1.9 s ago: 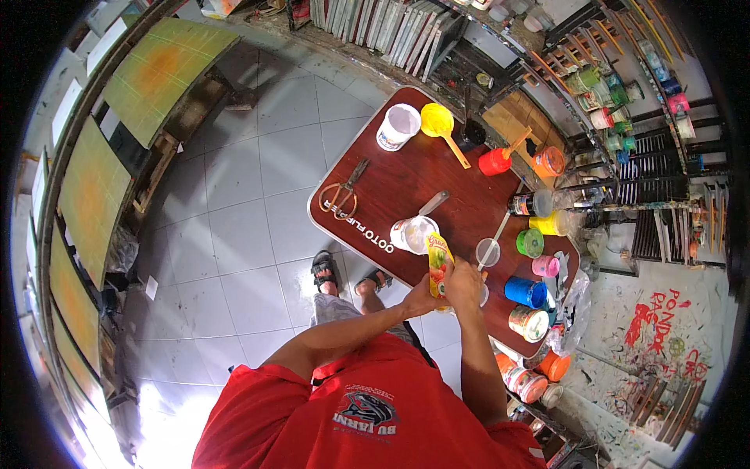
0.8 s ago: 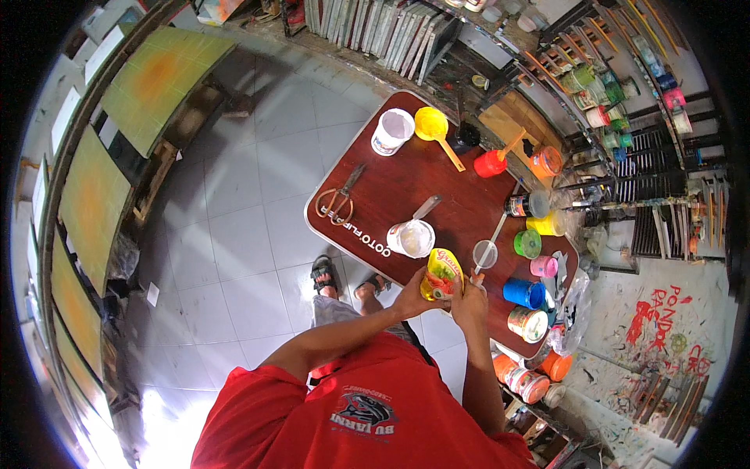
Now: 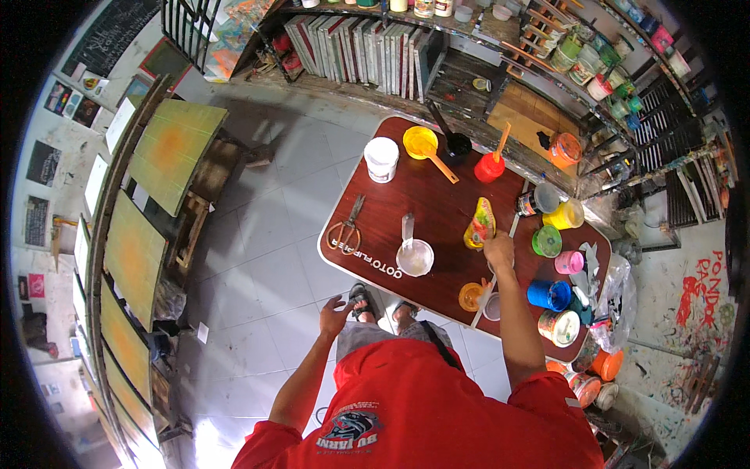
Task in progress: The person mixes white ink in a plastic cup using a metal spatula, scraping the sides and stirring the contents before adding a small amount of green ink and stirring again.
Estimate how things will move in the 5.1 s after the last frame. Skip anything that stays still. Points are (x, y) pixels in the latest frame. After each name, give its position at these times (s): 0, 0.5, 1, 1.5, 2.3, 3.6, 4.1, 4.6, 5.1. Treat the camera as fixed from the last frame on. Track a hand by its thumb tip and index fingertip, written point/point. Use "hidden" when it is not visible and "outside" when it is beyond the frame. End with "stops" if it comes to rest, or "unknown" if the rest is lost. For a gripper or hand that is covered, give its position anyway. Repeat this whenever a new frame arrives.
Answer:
plastic cup of white ink: (415, 257) (414, 258) (418, 258) (430, 256) (376, 276) (349, 298) (335, 304) (341, 293) (340, 294)
metal spatula: (408, 234) (408, 234) (416, 231) (493, 214) (103, 380) (148, 404) (157, 403) (122, 409) (128, 395)
left hand: (352, 304)/(338, 296) (410, 281)/(391, 251) (423, 274)/(408, 248) (431, 290)/(419, 244) (357, 235)/(386, 242) (342, 263)/(367, 273) (333, 260)/(358, 277) stops
right hand: (490, 223)/(494, 237) (485, 250)/(494, 254) (448, 261)/(473, 226) (468, 187)/(472, 212) (340, 363)/(350, 373) (304, 364)/(313, 375) (313, 362)/(323, 374) (295, 376)/(310, 390) (291, 374)/(321, 385)

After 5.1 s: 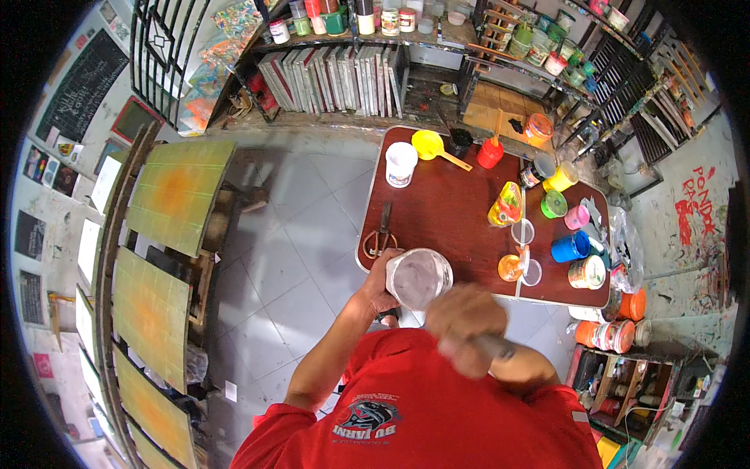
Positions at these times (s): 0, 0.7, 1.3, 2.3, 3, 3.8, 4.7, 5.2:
plastic cup of white ink: (418, 278) (407, 274) (415, 286) (409, 279) (412, 273) (412, 271) stops
metal spatula: (459, 325) (446, 305) (465, 282) (428, 328) (461, 274) (440, 321) (474, 265) (463, 268)
left hand: (396, 249)/(423, 258) (394, 246)/(419, 256) (395, 251)/(420, 261) (391, 251)/(415, 261) (394, 246)/(413, 258) (397, 240)/(420, 248) (382, 228)/(412, 238) (386, 246)/(417, 248)
right hand: (440, 339)/(468, 341) (452, 325)/(471, 332) (450, 309)/(475, 315) (420, 366)/(438, 363) (417, 321)/(430, 317) (432, 358)/(452, 354) (469, 314)/(486, 317) (483, 282)/(489, 286)

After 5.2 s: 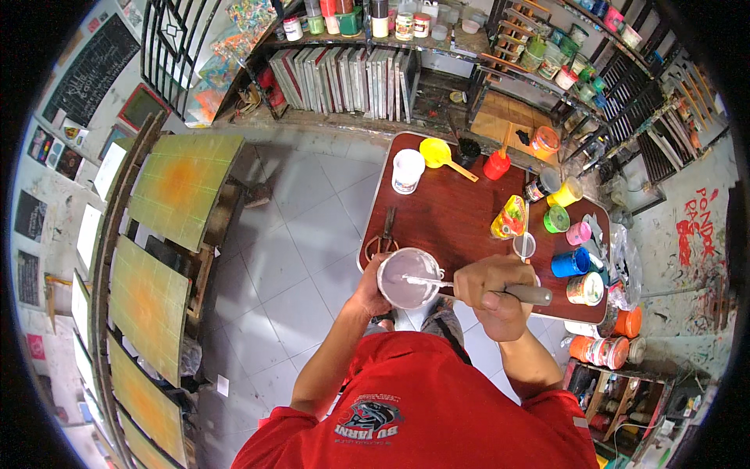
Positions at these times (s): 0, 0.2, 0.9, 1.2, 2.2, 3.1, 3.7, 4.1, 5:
plastic cup of white ink: (409, 278) (415, 281) (384, 269) (378, 263) (376, 272) (382, 269) (385, 258) (372, 251) (381, 263)
metal spatula: (466, 286) (450, 275) (429, 275) (420, 280) (456, 308) (459, 295) (409, 251) (402, 266) (467, 324)
left hand: (388, 255)/(419, 258) (388, 252)/(415, 259) (354, 255)/(381, 250) (353, 256)/(380, 249) (354, 261)/(377, 252) (361, 257)/(386, 254) (366, 238)/(394, 232) (350, 236)/(380, 230) (356, 250)/(382, 244)
right hand: (486, 301)/(491, 304) (454, 277)/(447, 257) (459, 290)/(466, 274) (457, 303)/(452, 272) (513, 328)/(495, 304) (506, 323)/(505, 304) (444, 294)/(431, 305) (433, 300)/(430, 309) (504, 343)/(507, 363)

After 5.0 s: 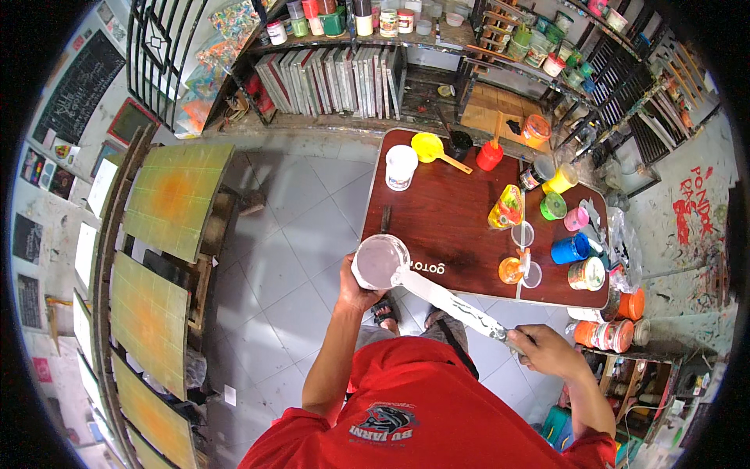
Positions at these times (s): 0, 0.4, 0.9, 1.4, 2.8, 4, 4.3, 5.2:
plastic cup of white ink: (380, 261) (387, 261) (380, 261) (369, 264) (390, 222) (364, 213) (392, 216) (362, 192)
metal spatula: (471, 317) (429, 262) (400, 252) (447, 284) (396, 222) (440, 296) (423, 203) (414, 249)
left hand: (354, 250)/(380, 242) (366, 245)/(394, 242) (372, 242)/(400, 243) (357, 238)/(382, 241) (357, 224)/(383, 205) (333, 218)/(354, 201) (359, 217)/(382, 200) (328, 199)/(350, 178)
right hand: (510, 333)/(514, 353) (475, 304)/(475, 290) (444, 288)/(449, 266) (485, 311)/(486, 292) (424, 276)/(424, 276) (475, 341)/(472, 353) (450, 275)/(457, 250) (446, 312)/(455, 285)

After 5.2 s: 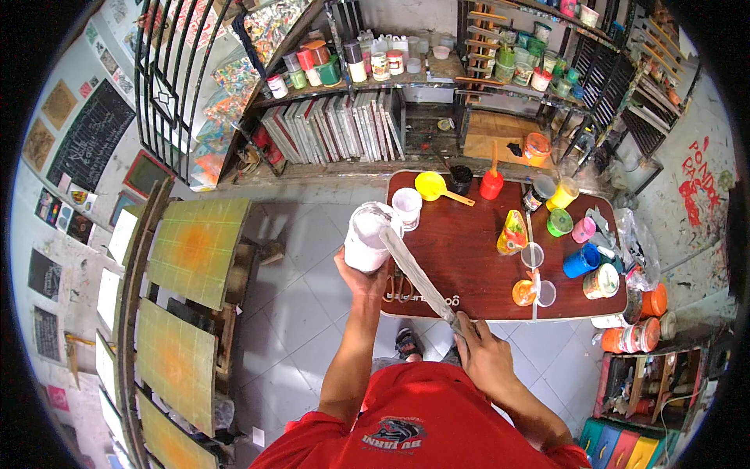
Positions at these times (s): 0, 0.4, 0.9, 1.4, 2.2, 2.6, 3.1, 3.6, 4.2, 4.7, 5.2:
plastic cup of white ink: (371, 237) (369, 240) (390, 248) (373, 242) (385, 266) (383, 277) (384, 276) (397, 286) (408, 289) (399, 294) (415, 284)
metal spatula: (422, 285) (450, 310) (419, 244) (412, 271) (483, 258) (465, 260) (463, 296) (457, 314) (460, 268) (453, 320) (450, 303)
left hand: (340, 246)/(359, 225) (342, 250)/(357, 233) (358, 253)/(377, 236) (347, 253)/(364, 235) (344, 252)/(367, 249) (342, 260)/(355, 249) (346, 260)/(358, 247) (358, 267)/(376, 258) (371, 269)/(392, 264) (364, 272)/(382, 257) (379, 269)/(412, 269)
right hand: (458, 340)/(463, 314) (490, 354)/(497, 329) (445, 294)/(457, 286) (448, 319)/(446, 298) (551, 281)/(532, 255) (524, 276)/(503, 250) (497, 304)/(502, 305) (482, 306)/(482, 341) (503, 287)/(492, 259) (477, 327)/(486, 332) (487, 320)/(488, 311)

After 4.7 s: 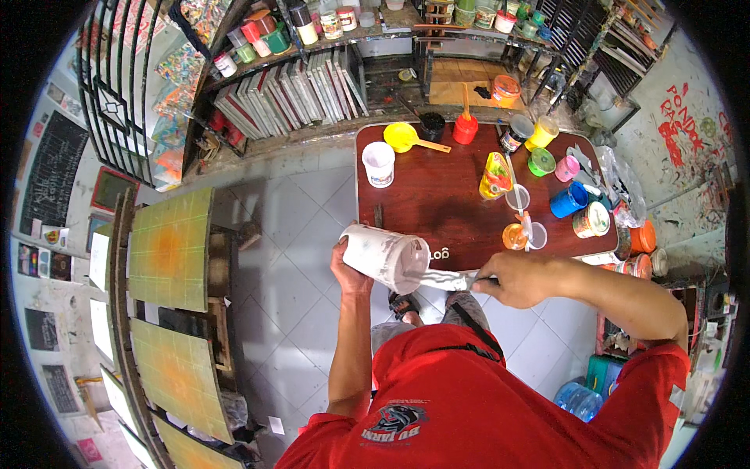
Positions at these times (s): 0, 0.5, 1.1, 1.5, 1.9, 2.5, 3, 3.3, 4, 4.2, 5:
plastic cup of white ink: (386, 258) (401, 244) (406, 250) (399, 248) (385, 251) (404, 253) (426, 268) (431, 263) (459, 257) (458, 246) (475, 235)
metal spatula: (450, 280) (445, 264) (435, 231) (445, 214) (458, 260) (455, 253) (463, 250) (466, 288) (531, 228) (538, 230) (554, 195)
left hand: (345, 241)/(361, 221) (360, 235)/(396, 228) (374, 240)/(398, 234) (351, 245)/(359, 225) (330, 236)/(345, 213) (367, 238)/(396, 225) (402, 234)/(432, 234) (419, 240)/(445, 241) (441, 228)/(463, 232) (432, 217)/(458, 221) (454, 205)/(477, 208)
right hand: (478, 285)/(487, 288) (489, 277)/(489, 267) (480, 220)/(458, 199) (489, 227)/(484, 211) (481, 265)/(499, 274) (496, 261)/(488, 249) (456, 227)/(464, 247) (429, 283)/(442, 286) (516, 216)/(523, 234) (533, 261)/(538, 261) (533, 178)/(539, 193)

